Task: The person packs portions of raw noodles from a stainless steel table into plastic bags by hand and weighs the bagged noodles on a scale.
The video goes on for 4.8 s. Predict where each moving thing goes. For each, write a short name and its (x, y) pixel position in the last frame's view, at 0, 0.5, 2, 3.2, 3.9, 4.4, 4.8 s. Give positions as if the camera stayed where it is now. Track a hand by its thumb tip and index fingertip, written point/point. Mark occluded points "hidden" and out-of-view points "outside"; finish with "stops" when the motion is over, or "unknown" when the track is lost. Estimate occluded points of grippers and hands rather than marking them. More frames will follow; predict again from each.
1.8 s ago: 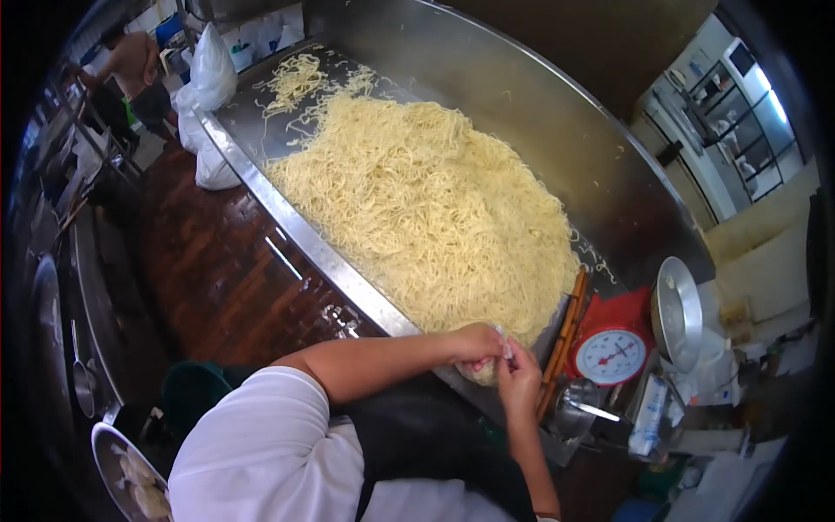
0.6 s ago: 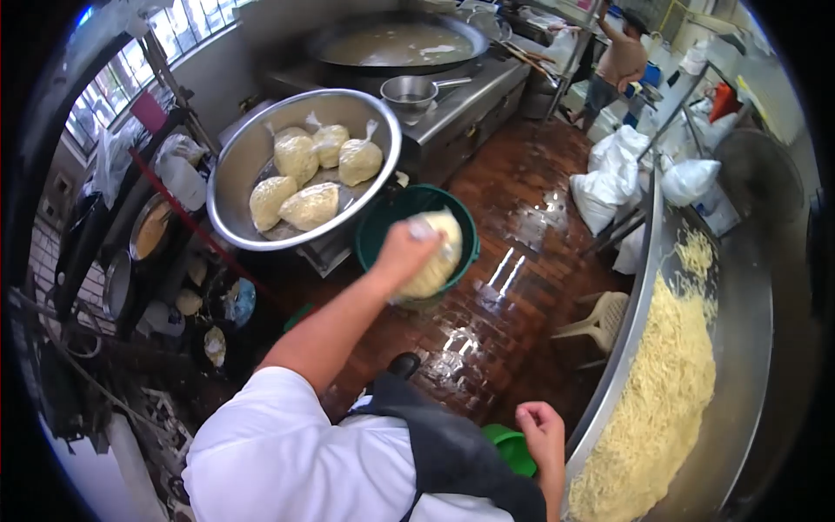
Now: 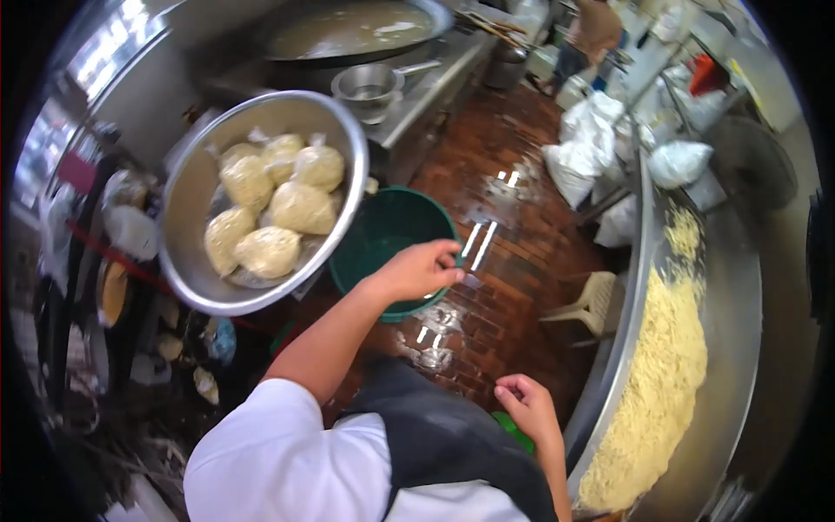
clear plastic bag: hidden hidden (707, 146) (694, 243) (685, 233) (678, 232) (685, 230)
large handful of noodles: hidden hidden hidden (686, 311) (698, 316) (802, 336) (787, 376)
left hand: (458, 278)/(456, 251) (570, 277)/(569, 260) (706, 131)/(706, 130) (706, 221)/(709, 221) (698, 209)/(696, 209) (689, 204)/(686, 207) (699, 207)/(698, 209)
right hand: (500, 392)/(503, 387) (579, 346)/(577, 344) (673, 278)/(670, 280) (681, 306)/(689, 312) (703, 319)/(709, 324) unknown

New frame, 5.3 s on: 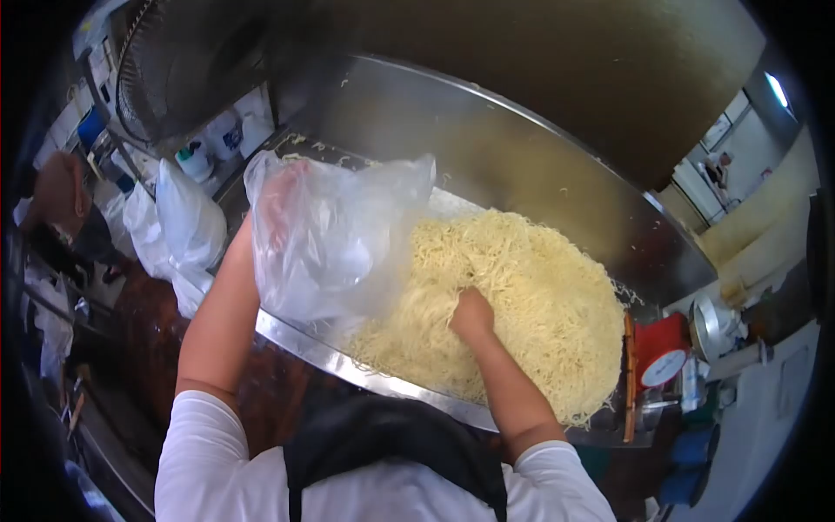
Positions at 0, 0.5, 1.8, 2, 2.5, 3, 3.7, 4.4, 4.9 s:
clear plastic bag: (339, 238) (434, 163) (402, 286) (367, 305) (358, 310) (356, 295) (352, 314) (339, 315) (378, 318)
large handful of noodles: (437, 313) (486, 283) (417, 289) (386, 305) (364, 302) (350, 270) (353, 310) (342, 319) (380, 321)
left hand: (296, 166)/(312, 170) (374, 121)/(387, 126) (392, 223)/(398, 225) (358, 241)/(364, 242) (347, 305)/(354, 269) (342, 257)/(346, 239) (314, 302)/(315, 282) (300, 270)/(308, 265) (380, 320)/(369, 313)
right hand: (452, 312)/(460, 292) (510, 262)/(499, 249) (408, 270)/(404, 267) (416, 290)/(434, 251) (378, 303)/(375, 288) (402, 309)/(409, 286) (382, 325)/(387, 303) (369, 309)/(365, 284) (400, 311)/(409, 323)

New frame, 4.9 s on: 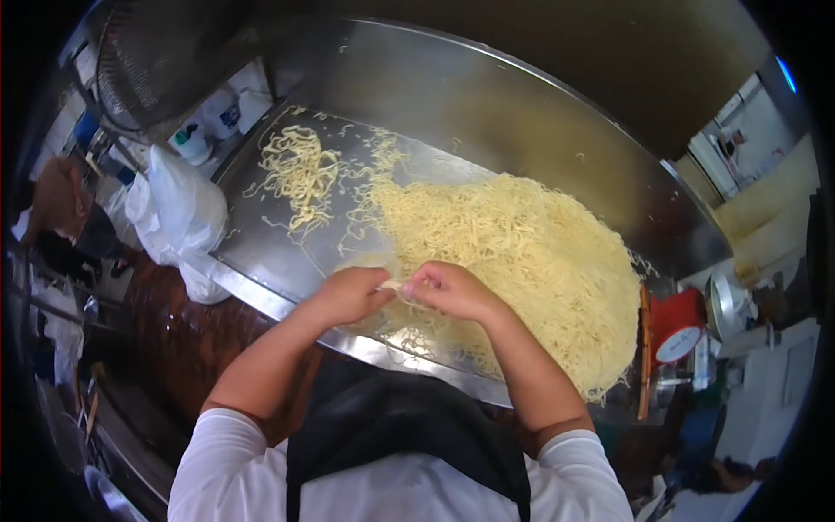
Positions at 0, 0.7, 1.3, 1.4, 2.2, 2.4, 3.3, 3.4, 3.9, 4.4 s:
clear plastic bag: (389, 294) (358, 293) (364, 302) (350, 298) (391, 294) (417, 307) (610, 454) (625, 444) (707, 394) (757, 322)
large handful of noodles: (391, 298) (361, 299) (379, 309) (363, 306) (395, 294) (415, 307) (585, 456) (603, 444) (689, 399) (744, 326)
left hand: (392, 296)/(380, 289) (327, 280)/(325, 262) (318, 276)/(321, 259) (309, 267)/(316, 258) (359, 238)/(366, 247) (375, 251)/(383, 258) (628, 432)/(628, 429) (650, 414)/(649, 416) (755, 356)/(752, 361) (796, 298)/(793, 299)
right hand: (412, 286)/(423, 298) (387, 272)/(388, 269) (375, 306)/(369, 292) (340, 272)/(332, 263) (418, 306)/(427, 289) (462, 316)/(459, 306) (669, 464)/(676, 459) (675, 459)/(682, 455) (749, 413)/(748, 413) (792, 321)/(793, 312)

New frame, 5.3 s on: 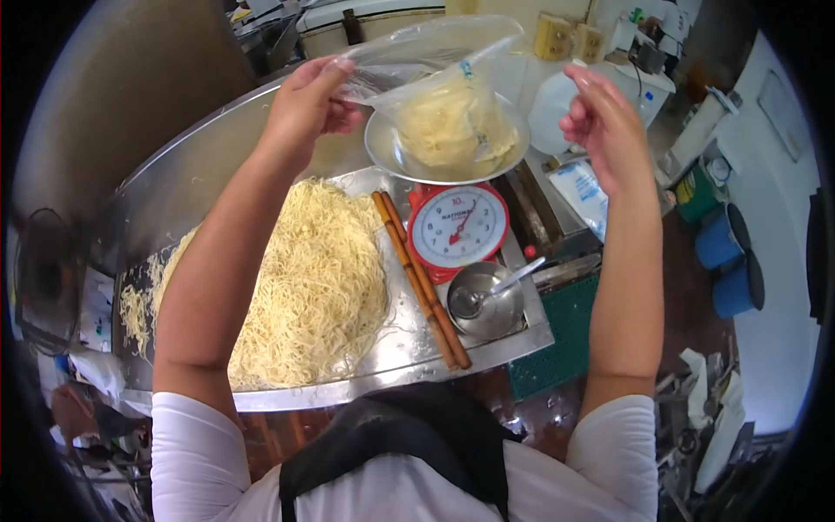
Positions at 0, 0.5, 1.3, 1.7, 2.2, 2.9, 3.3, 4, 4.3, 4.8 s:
small handful of noodles: hidden (259, 329) (192, 313) (263, 311) (275, 294) (191, 224) hidden (430, 46) (436, 80) hidden
left hand: (346, 63)/(354, 67) (270, 335)/(265, 344) (131, 273)/(141, 279) (246, 287)/(248, 304) (263, 313)/(289, 319) (258, 329)/(245, 308) (273, 231)/(295, 212) (404, 71)/(398, 94) (404, 64)/(392, 97) (372, 99)/(364, 124)
right hand: (585, 80)/(566, 79) (569, 290)/(559, 285) (244, 349)/(248, 343) (266, 285)/(253, 289) (265, 251)/(266, 258) (188, 173)/(190, 185) unknown

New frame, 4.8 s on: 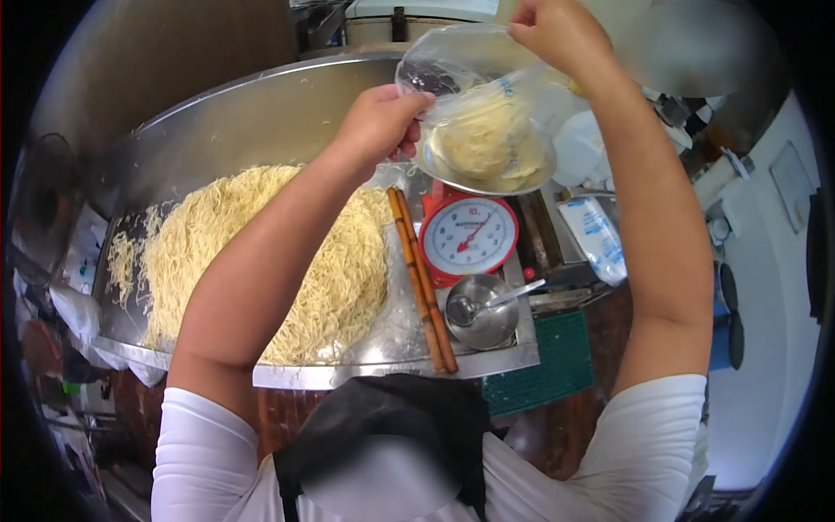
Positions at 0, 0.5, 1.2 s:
left hand: (432, 97)/(418, 117) (443, 85)/(427, 94) (467, 0)/(475, 13)
right hand: (519, 27)/(524, 26) (494, 107)/(486, 101) (488, 51)/(496, 49)

